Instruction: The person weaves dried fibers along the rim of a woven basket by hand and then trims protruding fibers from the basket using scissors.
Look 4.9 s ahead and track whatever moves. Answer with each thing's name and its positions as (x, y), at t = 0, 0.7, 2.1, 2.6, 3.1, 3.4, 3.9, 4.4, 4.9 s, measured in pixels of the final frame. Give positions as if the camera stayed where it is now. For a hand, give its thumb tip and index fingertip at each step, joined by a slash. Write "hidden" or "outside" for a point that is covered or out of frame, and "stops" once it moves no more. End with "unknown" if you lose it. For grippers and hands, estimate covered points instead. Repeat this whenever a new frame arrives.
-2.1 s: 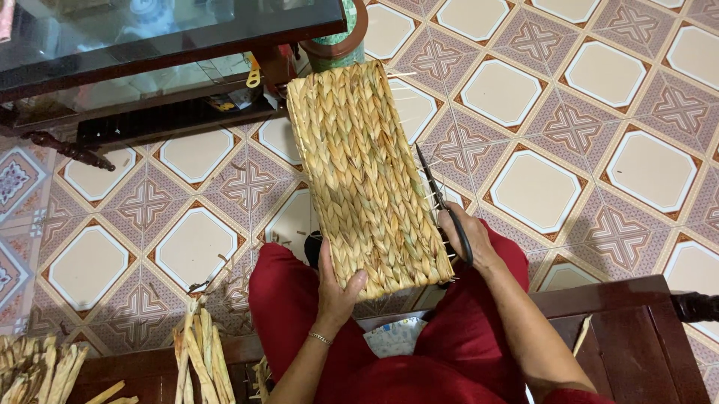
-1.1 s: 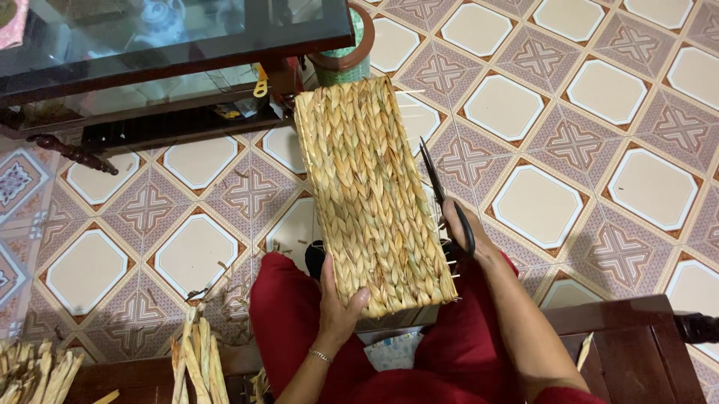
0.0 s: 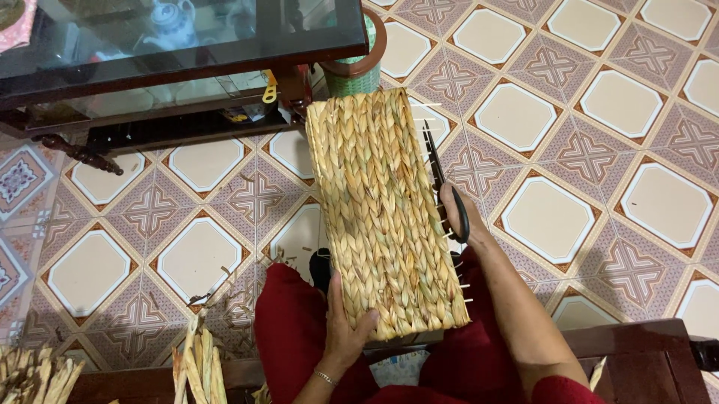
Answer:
rectangular woven fiber basket: (384, 215) (386, 219) (384, 222) (385, 221) (384, 212) (384, 216) (372, 150) (365, 186) (404, 194)
large black scissors: (443, 184) (445, 185) (431, 156) (443, 148) (442, 141) (445, 145) (480, 154) (485, 231) (501, 247)
left hand: (374, 311)/(335, 271) (376, 312)/(338, 273) (376, 316)/(335, 277) (377, 315)/(335, 278) (323, 181)/(309, 178) (339, 169)/(324, 165) (336, 187)/(290, 158) (358, 280)/(316, 258) (402, 295)/(392, 267)
right hand: (445, 184)/(440, 196) (450, 186)/(443, 202) (431, 150)/(426, 169) (432, 145)/(430, 163) (421, 167)/(430, 146) (422, 176)/(433, 146) (445, 183)/(469, 151) (450, 262)/(471, 234) (467, 270)/(483, 253)

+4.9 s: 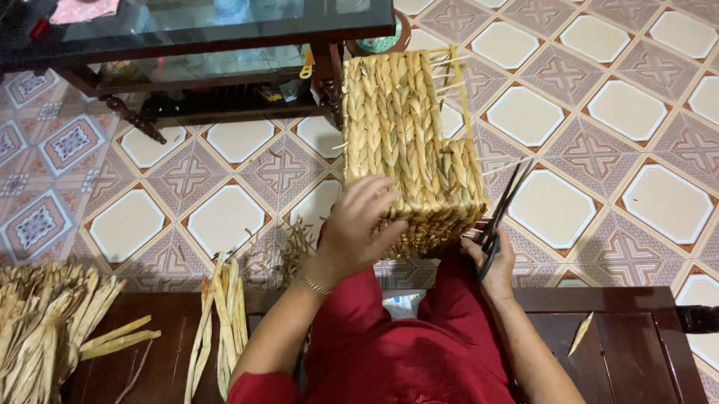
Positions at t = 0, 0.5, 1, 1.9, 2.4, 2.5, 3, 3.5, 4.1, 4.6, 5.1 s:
rectangular woven fiber basket: (411, 154) (405, 157) (410, 151) (408, 152) (412, 150) (411, 152) (411, 155) (406, 154) (409, 161) (398, 159) (393, 156)
large black scissors: (495, 222) (503, 291) (492, 284) (484, 283) (479, 274) (481, 274) (481, 267) (483, 252) (478, 250) (418, 190) (399, 182)
left hand: (401, 222)/(395, 192) (450, 200)/(443, 188) (452, 193)/(440, 194) (440, 173)/(435, 175) (441, 174)/(440, 179) (432, 157)/(434, 165) (441, 161)/(436, 167) (431, 163)/(435, 167) (359, 123)/(360, 110) (327, 146)/(329, 152) (322, 144)/(324, 150)
right hand: (463, 241)/(479, 228) (551, 309)/(478, 274) (536, 280)/(463, 283) (528, 271)/(454, 288) (512, 263)/(451, 280) (514, 264)/(455, 280) (520, 257)/(450, 267) (519, 233)/(451, 251) (509, 237)/(456, 249) (416, 221)/(428, 172) (411, 207)/(405, 161)

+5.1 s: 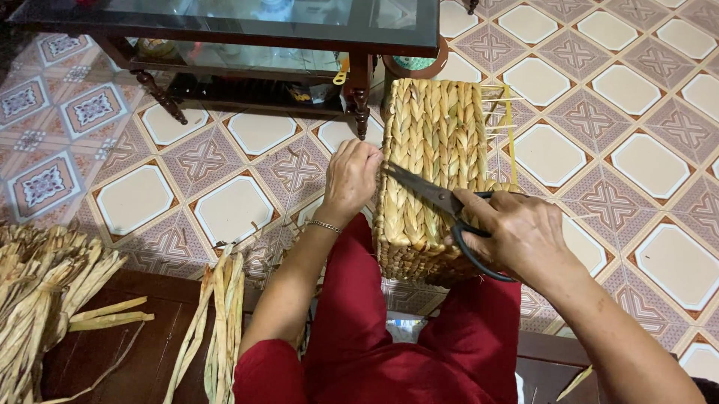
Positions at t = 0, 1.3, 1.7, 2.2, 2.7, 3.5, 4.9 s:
rectangular woven fiber basket: (443, 180) (446, 177) (444, 176) (440, 178) (444, 180) (466, 199) (455, 190)
large black scissors: (452, 206) (459, 137) (448, 137) (438, 149) (523, 131) (656, 297) (546, 302)
left hand: (376, 152)/(375, 159) (390, 112)/(384, 109) (387, 102)/(384, 107) (384, 100)/(379, 106) (411, 102)/(417, 96) (439, 293)/(441, 220) (424, 257)/(424, 211)
right hand: (459, 234)/(462, 188) (466, 159)/(465, 123) (460, 156)/(455, 125) (452, 165)/(447, 133) (514, 153)/(535, 126) (691, 336)/(631, 277) (556, 304)/(525, 302)

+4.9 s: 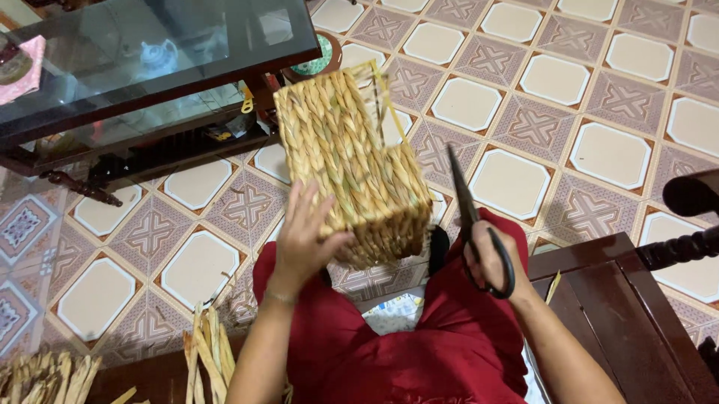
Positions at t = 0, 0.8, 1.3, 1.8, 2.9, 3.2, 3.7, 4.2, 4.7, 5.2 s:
rectangular woven fiber basket: (353, 166) (321, 163) (313, 165) (319, 168) (318, 188) (353, 219) (350, 230) stops
large black scissors: (474, 227) (439, 239) (450, 252) (447, 213) (503, 146) (508, 160) (487, 181) (464, 227) (413, 247) (406, 243)
left hand: (353, 237)/(332, 197) (295, 197)/(275, 161) (280, 174)/(257, 150) (282, 189)/(256, 167) (204, 230)/(183, 215) (259, 262)/(233, 249) (262, 256)/(245, 238) (361, 242)/(362, 240) (349, 237)/(348, 236) (318, 238)/(316, 239)
right hand: (479, 224)/(461, 234) (447, 244)/(427, 235) (456, 248)/(439, 243) (435, 225)/(439, 209) (516, 156)/(495, 142) (519, 170)/(497, 157) (475, 192)/(486, 172) (458, 244)/(465, 212) (427, 259)/(412, 232) (422, 253)/(404, 227)

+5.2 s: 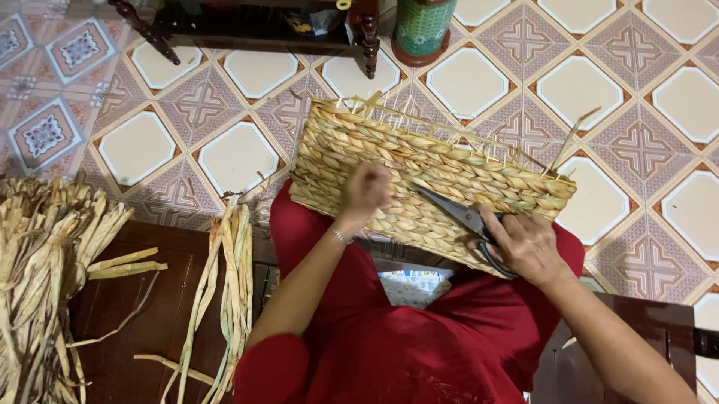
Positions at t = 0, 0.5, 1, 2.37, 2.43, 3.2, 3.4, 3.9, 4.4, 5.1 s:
rectangular woven fiber basket: (427, 182) (422, 187) (424, 189) (456, 136) (464, 128) (451, 171) (452, 166) (450, 176) (444, 173) (438, 168)
large black scissors: (476, 222) (469, 207) (459, 203) (631, 216) (622, 213) (582, 237) (577, 231) (572, 239) (564, 237) (573, 238)
left hand: (387, 178)/(385, 179) (384, 169)/(384, 166) (388, 170)/(387, 170) (320, 157)/(312, 136) (331, 168)/(322, 145) (344, 181)/(340, 179) (347, 180)/(344, 180) (361, 162)/(357, 142) (389, 112)/(391, 111) (366, 139)/(366, 129)
right hand: (486, 239)/(484, 207) (483, 227)/(477, 192) (475, 213)/(463, 182) (616, 223)/(616, 208) (601, 217)/(611, 205) (552, 234)/(572, 229) (551, 228)/(575, 226) (552, 236)/(571, 234) (542, 237)/(559, 237) (562, 235)/(556, 237)

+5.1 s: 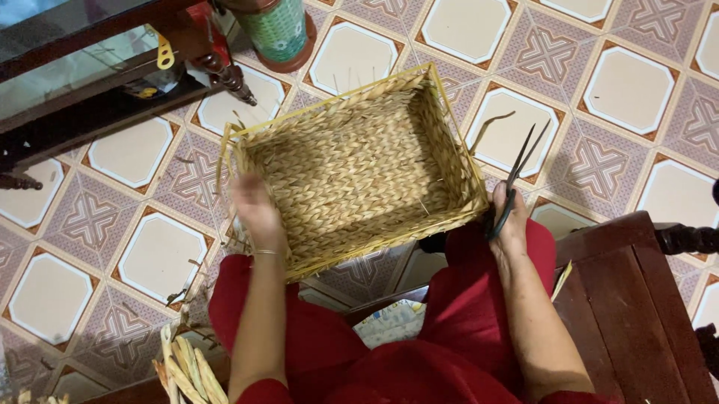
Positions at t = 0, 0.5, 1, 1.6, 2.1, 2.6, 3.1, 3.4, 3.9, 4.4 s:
rectangular woven fiber basket: (353, 171) (348, 172) (353, 179) stops
large black scissors: (511, 185) (505, 188) (555, 182) (471, 219) (464, 223) (513, 224) (495, 227) (491, 227) (540, 227) (494, 204)
left hand: (261, 184)/(254, 172) (423, 207)/(417, 202) (426, 219)/(425, 221) (423, 219)/(422, 223) (410, 217)/(416, 219) (426, 232)/(426, 233) (434, 212)/(422, 226) (419, 216)/(420, 215) (454, 210)/(451, 212) (446, 213)/(449, 213)
right hand: (500, 187)/(495, 190) (495, 190)/(491, 188) (534, 196)/(544, 174) (470, 240)/(470, 218) (464, 244)/(491, 233) (522, 245)/(516, 215) (510, 249)/(501, 224) (513, 244)/(518, 225) (542, 250)/(554, 229) (493, 233)/(513, 207)

